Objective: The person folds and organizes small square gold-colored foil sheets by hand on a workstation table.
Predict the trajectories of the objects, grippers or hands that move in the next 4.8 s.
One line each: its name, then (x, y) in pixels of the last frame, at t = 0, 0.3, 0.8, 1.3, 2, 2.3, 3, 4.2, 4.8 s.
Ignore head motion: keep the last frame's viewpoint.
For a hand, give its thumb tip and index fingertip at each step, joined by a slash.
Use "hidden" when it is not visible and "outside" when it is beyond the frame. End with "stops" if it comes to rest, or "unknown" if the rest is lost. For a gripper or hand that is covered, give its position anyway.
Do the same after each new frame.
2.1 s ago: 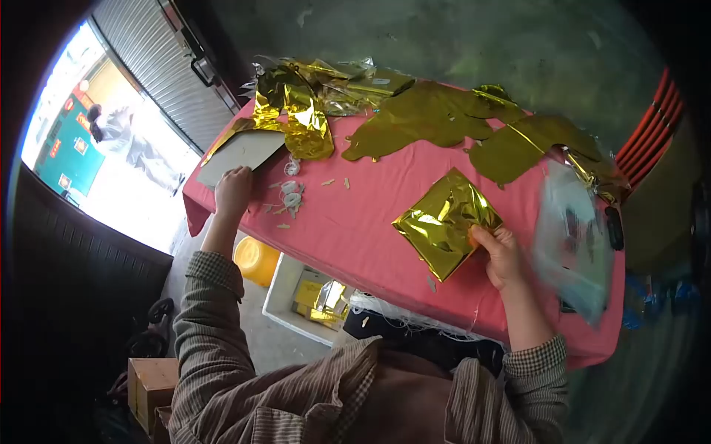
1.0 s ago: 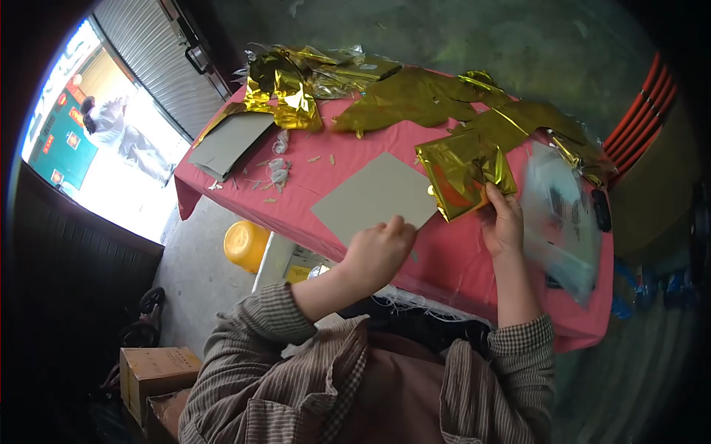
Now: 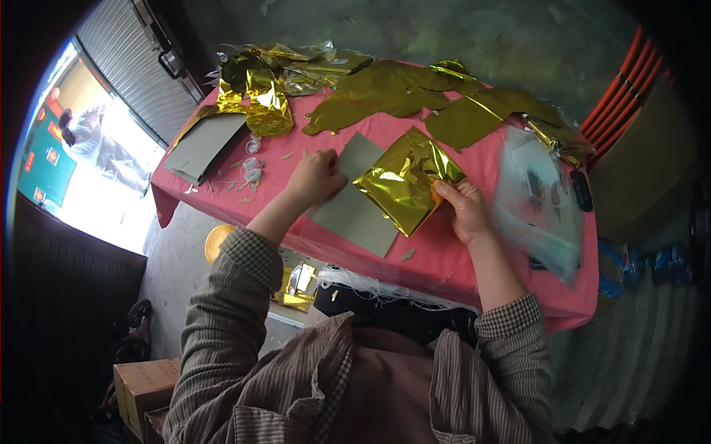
folded gold foil sheet: (409, 180) (404, 186) (404, 186) (402, 190) (435, 168) (438, 166) (442, 162) (439, 167) (388, 187)
gray cardboard backing card: (362, 198) (364, 193) (369, 202) (378, 207) stops
small white ribbon coil: (252, 165) (252, 165) (252, 165) (248, 162) (341, 165) (387, 190) (386, 188) (386, 188) hidden
left hand: (341, 180)/(332, 171) (342, 173)/(346, 161) (344, 168)/(332, 172) (254, 160)/(251, 159) (344, 172)/(344, 169) (388, 190)/(385, 185) (362, 174)/(361, 171) (344, 160)/(341, 154) (363, 183)/(365, 166)
right hand: (439, 183)/(434, 178) (432, 189)/(425, 184) (432, 187)/(427, 185) (429, 191)/(424, 186) (460, 174)/(456, 171) (464, 174)/(462, 169) (467, 169)/(465, 163) (464, 174)/(461, 170) (406, 176)/(408, 181)

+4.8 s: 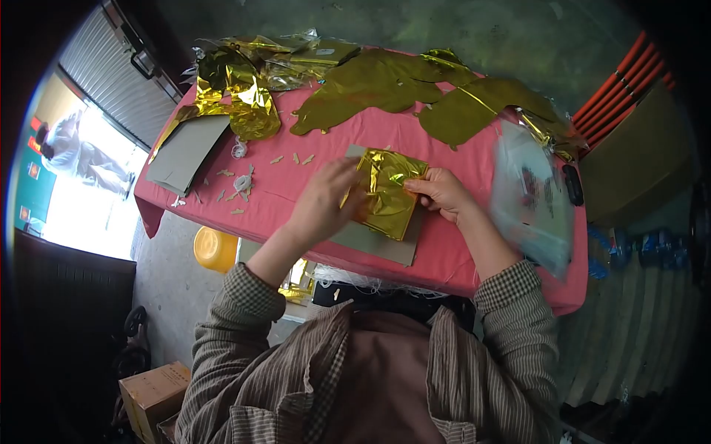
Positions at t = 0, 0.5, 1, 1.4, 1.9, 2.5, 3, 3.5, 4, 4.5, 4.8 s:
folded gold foil sheet: (387, 192) (390, 198) (390, 198) (393, 195) (391, 196) (413, 205) (414, 205) (414, 199) stops
left hand: (363, 194)/(364, 175) (380, 234)/(396, 204) (383, 236)/(400, 205) (371, 223)/(382, 191) (363, 215)/(376, 180) (391, 226)/(399, 192) (392, 227)/(400, 191) (364, 209)/(365, 174) (380, 183)/(375, 169) (521, 221)/(523, 213) (510, 226)/(512, 219)
right hand: (405, 181)/(407, 186) (411, 193)/(416, 181) (390, 229)/(405, 176) unknown

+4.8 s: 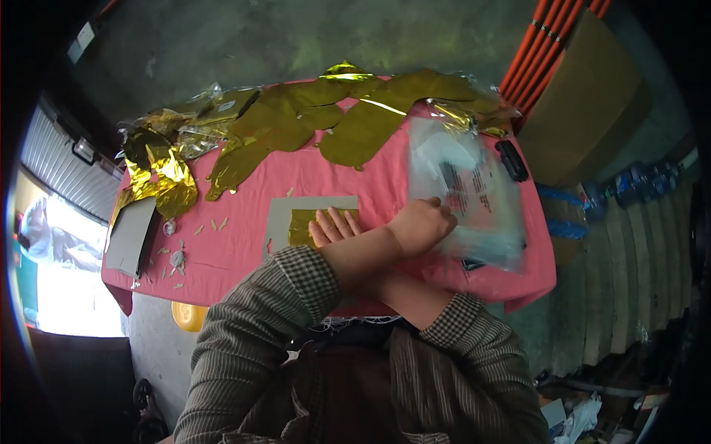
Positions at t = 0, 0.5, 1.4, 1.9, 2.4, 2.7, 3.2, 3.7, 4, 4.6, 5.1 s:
clear plastic bag with printed warning: (467, 196) (451, 192) (207, 243) (222, 243) (223, 241) (224, 241) (225, 242) (229, 250) (230, 260) (236, 251) (238, 249)
left hand: (437, 234)/(437, 225) (425, 208)/(419, 205) (194, 280)/(203, 251) (274, 267)/(262, 230) (255, 251)/(249, 239) (255, 252)/(247, 242) (247, 244)/(243, 241) (254, 257)/(249, 254) (261, 260)/(254, 261) (267, 231)/(258, 231) (267, 243)/(258, 238)

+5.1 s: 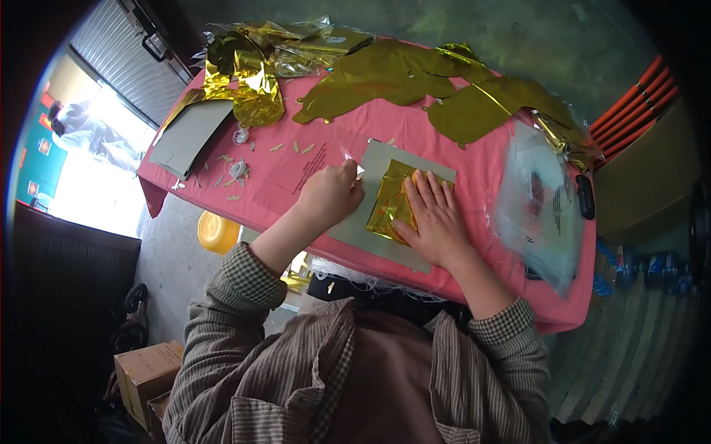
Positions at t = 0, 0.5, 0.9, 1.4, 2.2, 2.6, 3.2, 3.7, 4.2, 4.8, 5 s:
folded gold foil sheet: (407, 206) (407, 206) (407, 206) (407, 206) (411, 206) (406, 204) (386, 198) (371, 192) (366, 194) (387, 202) (386, 202)
gray cardboard backing card: (393, 205) (393, 205) (393, 205) (393, 205) (398, 204) (393, 202) (372, 197) (358, 191) (353, 189) (376, 195) (373, 195)
clear plastic bag with printed warning: (317, 180) (325, 181) (330, 179) (332, 179) (342, 182) (341, 182) (326, 175) (340, 184) (346, 185) (371, 191) (369, 193)
left hand: (356, 183)/(346, 175) (364, 189)/(359, 181) (381, 194)/(368, 188) (385, 192)/(382, 179) (384, 196)/(393, 180) (388, 194)/(389, 182) (376, 195)/(376, 156) (384, 208)/(390, 168) (384, 210)/(388, 167) (391, 225)/(410, 177) (387, 221)/(409, 176)
right hand: (396, 221)/(412, 179) (397, 221)/(413, 179) (397, 222)/(413, 178) (395, 222)/(413, 179) (422, 257)/(441, 186) unknown

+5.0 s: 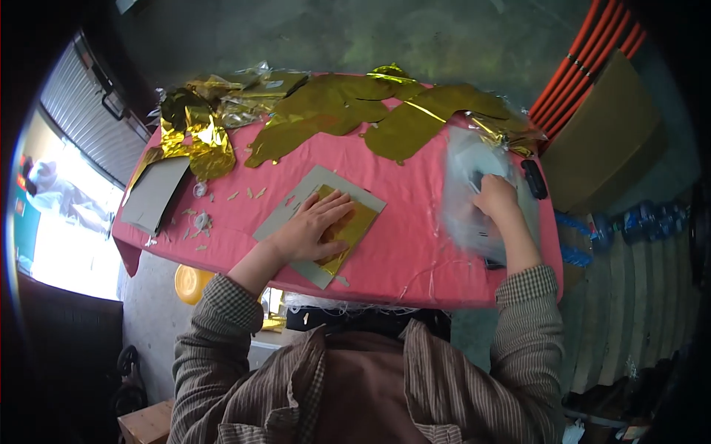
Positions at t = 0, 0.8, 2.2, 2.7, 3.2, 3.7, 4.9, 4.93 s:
folded gold foil sheet: (337, 229) (331, 231) (322, 221) (322, 220) (322, 220) (320, 220) (322, 205) (322, 205)
gray cardboard backing card: (321, 224) (315, 227) (315, 220) (315, 219) (317, 218) (317, 217) (319, 201) (319, 201)
clear plastic bag with printed warning: (319, 223) (315, 227) (315, 221) (315, 220) (317, 220) (316, 218) (319, 203) (319, 203)
left hand: (340, 245)/(352, 201) (340, 242)/(350, 213) (339, 249)/(350, 207) (342, 246)/(351, 205) (336, 247)/(349, 210) (351, 245)/(348, 210) (344, 231)/(342, 223) (343, 231)/(341, 222)
right hand: (479, 196)/(486, 194) (378, 210)/(379, 205) (379, 216)/(377, 204) (387, 218)/(387, 213) (381, 220)/(378, 214) (377, 246)/(376, 229) (374, 249)/(381, 241) (375, 248)/(380, 238)

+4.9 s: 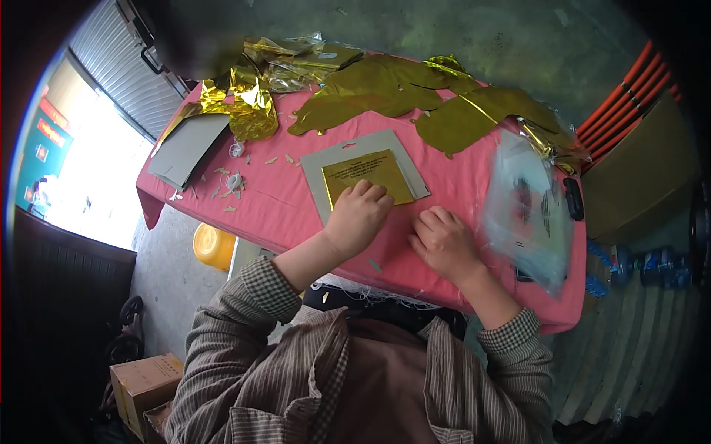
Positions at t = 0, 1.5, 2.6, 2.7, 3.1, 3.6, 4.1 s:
folded gold foil sheet: (367, 184) (371, 182) (373, 183) (375, 183) (376, 183) (372, 193) (366, 199)
gray cardboard backing card: (364, 180) (370, 179) (371, 178) (374, 179) (376, 178) (371, 188) (365, 195)
thin clear adhesive liner strip: hidden hidden (355, 220) (356, 221) (463, 210) (462, 277) (453, 279)
left hand: (383, 215)/(382, 206) (359, 215)/(359, 190) (346, 222)/(351, 195) (347, 222)/(353, 196) (345, 224)/(354, 194) (339, 244)/(345, 214) (332, 265)/(332, 249)
right hand: (413, 238)/(420, 229) (397, 227)/(400, 218) (366, 235)/(366, 230) (370, 240)/(369, 234) (514, 224)/(518, 222) (482, 251)/(489, 254) (444, 255)/(447, 244)

